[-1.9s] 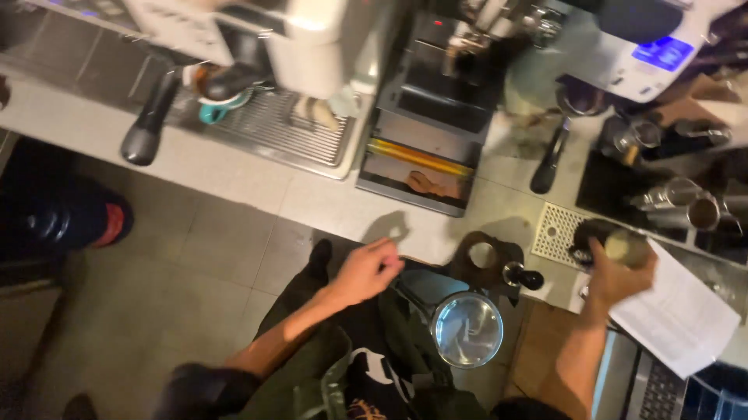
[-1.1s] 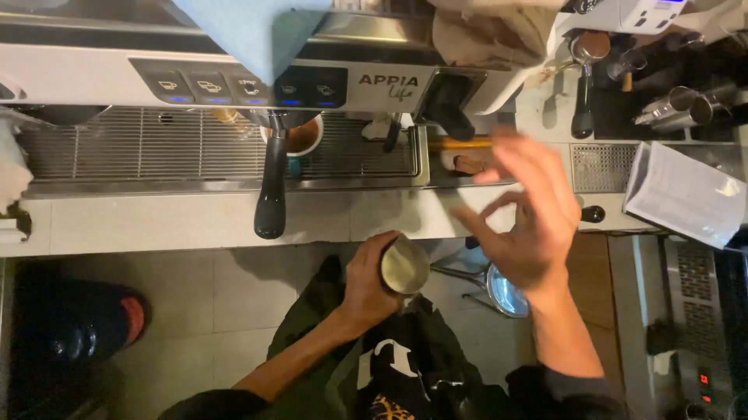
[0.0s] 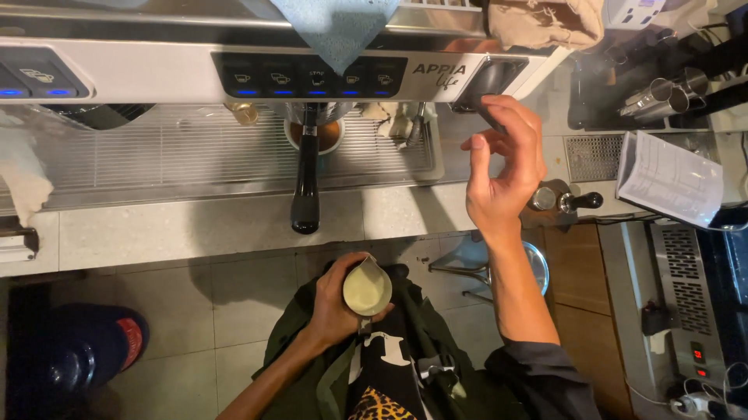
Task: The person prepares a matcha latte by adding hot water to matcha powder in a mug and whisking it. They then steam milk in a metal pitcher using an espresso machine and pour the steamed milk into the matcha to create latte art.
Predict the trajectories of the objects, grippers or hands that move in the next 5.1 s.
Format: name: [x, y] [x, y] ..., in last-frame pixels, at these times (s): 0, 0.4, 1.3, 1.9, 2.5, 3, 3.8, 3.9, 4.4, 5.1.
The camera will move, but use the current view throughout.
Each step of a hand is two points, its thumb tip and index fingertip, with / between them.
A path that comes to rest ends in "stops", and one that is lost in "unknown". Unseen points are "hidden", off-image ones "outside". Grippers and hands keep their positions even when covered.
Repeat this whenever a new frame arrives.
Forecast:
metal milk pitcher: [367, 291] [359, 279] [367, 257] [414, 217] [422, 218] [422, 211] stops
steam wand: [415, 128] [415, 128] [418, 143] [434, 148] stops
black steam lever: [491, 110] [501, 105] [501, 105] [501, 105] [502, 110] [503, 105] [507, 103] [507, 102] stops
left hand: [395, 306]/[366, 254] [384, 297]/[357, 248] [393, 273]/[363, 226] [431, 237]/[404, 187] [430, 232]/[416, 182] [441, 233]/[417, 180] stops
right hand: [481, 132]/[486, 111] [497, 133]/[526, 117] [412, 134]/[421, 149] [497, 103]/[517, 129] [503, 136]/[535, 49] [508, 128]/[511, 58] [512, 124]/[512, 59] [510, 121]/[509, 53] [514, 119]/[599, 11] [511, 113]/[597, 21]

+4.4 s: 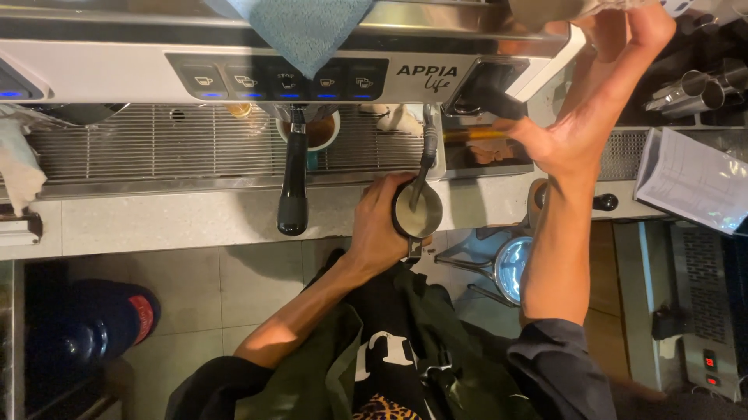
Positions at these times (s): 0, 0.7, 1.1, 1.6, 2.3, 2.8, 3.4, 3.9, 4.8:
right hand: [505, 127]/[608, 6] [504, 120]/[606, 17] [501, 120]/[605, 13] [504, 120]/[601, 21] [506, 123]/[602, 22] [505, 121]/[600, 23] [500, 118]/[599, 22] [517, 121]/[596, 20] [515, 116]/[593, 28]

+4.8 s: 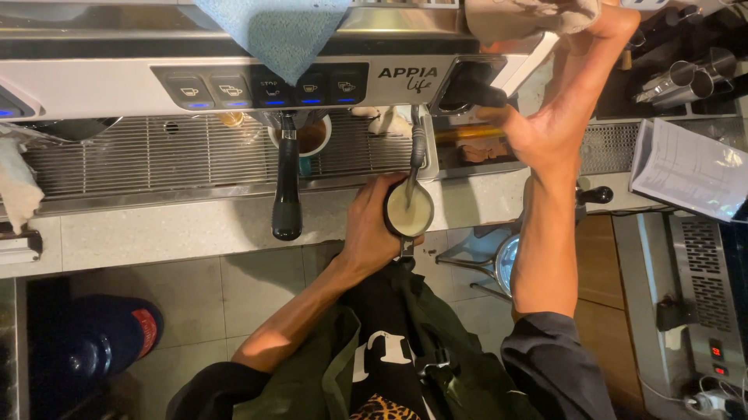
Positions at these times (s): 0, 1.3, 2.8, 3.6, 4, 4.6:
metal milk pitcher: [409, 210] [409, 210] [409, 210] [406, 220] [400, 229] [365, 268]
black steam lever: [486, 97] [487, 98] [487, 98] [480, 112] stops
crumpled beige wiping cloth: [386, 120] [386, 120] [386, 120] [379, 116] [426, 144] [409, 187]
left hand: [428, 236]/[403, 178] [425, 238]/[402, 179] [427, 239]/[402, 180] [430, 248]/[401, 189] [424, 251]/[396, 196] [388, 282]/[362, 240]
right hand: [494, 112]/[561, 25] [496, 111]/[565, 19] [492, 112]/[566, 22] [387, 113]/[405, 121] [435, 123]/[429, 118] [402, 179]/[401, 178]

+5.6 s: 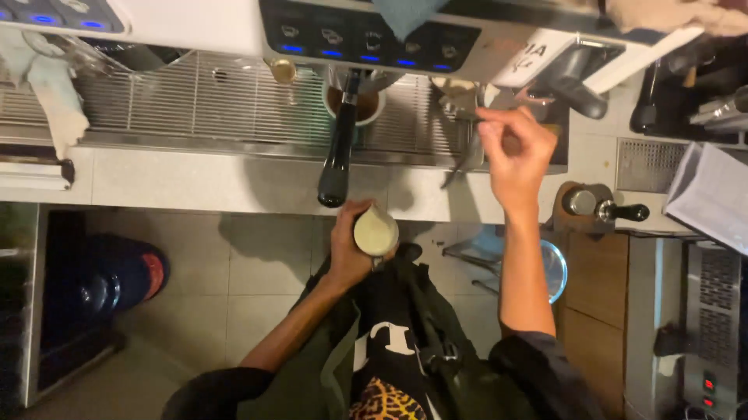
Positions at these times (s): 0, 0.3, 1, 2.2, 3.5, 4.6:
metal milk pitcher: [375, 232] [375, 227] [392, 203] [397, 197] [411, 214] [329, 270]
steam wand: [470, 142] [462, 121] stops
left hand: [398, 248]/[370, 209] [401, 233]/[368, 195] [414, 220]/[386, 184] [329, 252]/[320, 226] [311, 307]/[309, 322] [312, 386]/[304, 383]
right hand: [485, 122]/[477, 119] [509, 123]/[506, 124] [525, 169]/[582, 130] [414, 214]/[409, 229] [430, 227]/[435, 246] [359, 267]/[373, 275]

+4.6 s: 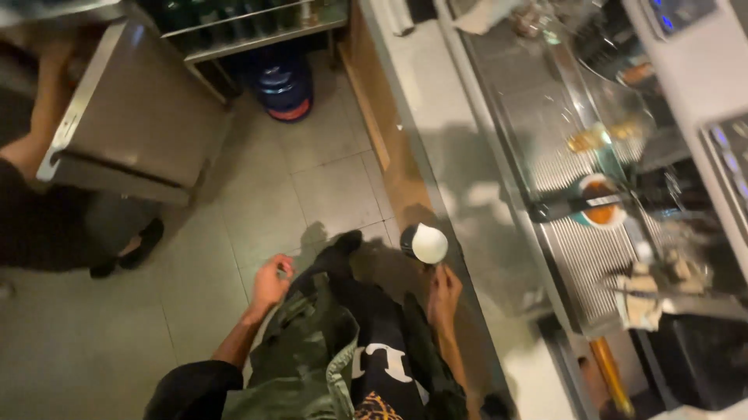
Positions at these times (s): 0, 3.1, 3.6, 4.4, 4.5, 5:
metal milk pitcher: [425, 243] [338, 280] outside outside outside outside
plastic bottle with pink top: hidden [333, 76] outside outside outside outside
left hand: [291, 272]/[291, 263] [318, 123]/[350, 72] outside outside outside outside
right hand: [438, 267]/[438, 282] [321, 298]/[308, 288] outside outside outside outside

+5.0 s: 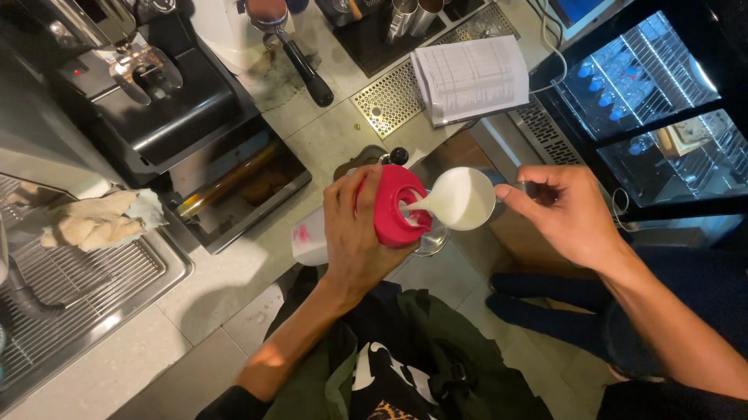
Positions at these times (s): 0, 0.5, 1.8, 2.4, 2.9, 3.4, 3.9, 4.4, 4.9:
metal milk pitcher: [462, 198] [466, 185] [449, 184] [430, 233] [328, 383] outside outside outside outside
plastic bottle with pink top: [372, 215] [370, 196] [338, 192] [332, 186] [314, 225] hidden hidden hidden hidden
left hand: [430, 221]/[380, 169] [408, 206]/[365, 155] [370, 203]/[313, 165] [361, 212]/[289, 166] [242, 417]/outside outside outside outside outside
right hand: [498, 189]/[533, 214] [504, 176]/[515, 204] [494, 183]/[497, 206] [459, 236]/[467, 251] [353, 370]/[370, 378] outside outside outside outside

